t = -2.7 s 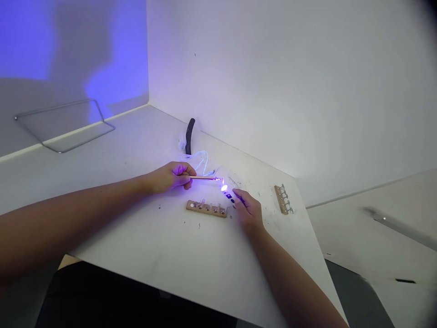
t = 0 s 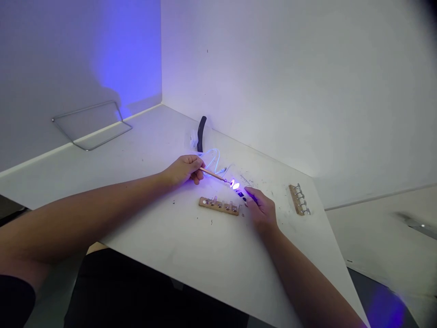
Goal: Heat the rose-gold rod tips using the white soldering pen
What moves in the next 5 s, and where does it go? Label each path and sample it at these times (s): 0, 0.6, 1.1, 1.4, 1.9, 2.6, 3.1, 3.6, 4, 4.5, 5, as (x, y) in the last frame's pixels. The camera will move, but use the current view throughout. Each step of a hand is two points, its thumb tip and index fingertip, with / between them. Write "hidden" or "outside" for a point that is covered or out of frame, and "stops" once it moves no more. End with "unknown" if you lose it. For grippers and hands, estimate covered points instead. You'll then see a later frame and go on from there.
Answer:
left hand: (205, 161)/(203, 168) (205, 167)/(205, 168) (204, 171)/(204, 168) (204, 172)/(205, 169) (204, 173)/(205, 170) (204, 176)/(205, 172) stops

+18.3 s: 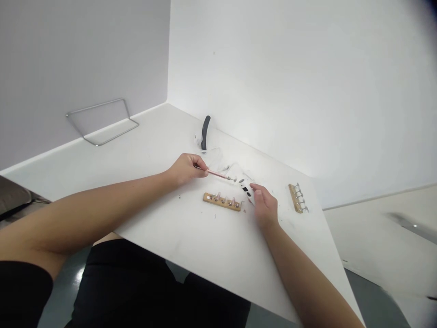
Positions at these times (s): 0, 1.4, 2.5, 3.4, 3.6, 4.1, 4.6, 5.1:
rose-gold rod: (213, 173) (215, 176) (222, 190) (223, 191) (223, 191) (224, 192) (222, 194) (216, 196)
small metal stand with nail tip: (231, 179) (233, 184) (241, 202) (241, 203) (243, 203) (244, 204) (238, 210) (225, 216)
left hand: (208, 174)/(205, 171) (210, 172)/(205, 171) (216, 185)/(212, 183) stops
right hand: (257, 190)/(250, 185) (258, 189)/(255, 185) (245, 206)/(244, 199) (247, 206)/(250, 203) (248, 207)/(251, 203) (251, 207)/(252, 203) (246, 211)/(246, 205) (235, 218)/(233, 211)

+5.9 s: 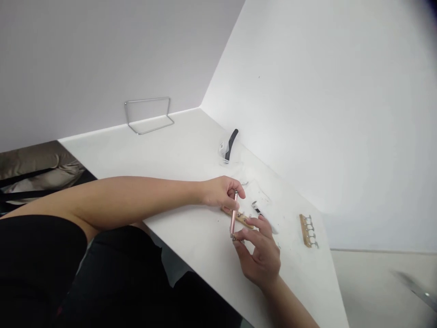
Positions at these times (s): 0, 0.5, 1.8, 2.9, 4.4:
rose-gold rod: (234, 214) (235, 211) (222, 169) stops
small metal stand with nail tip: (233, 238) (233, 241) (222, 206) (229, 207) (228, 208)
left hand: (238, 209)/(245, 200) (238, 206)/(245, 195) (224, 166)/(225, 158) stops
right hand: (241, 240)/(242, 234) (240, 244)/(239, 239) (228, 204)/(218, 182) (245, 216)/(240, 189) (236, 209)/(229, 192)

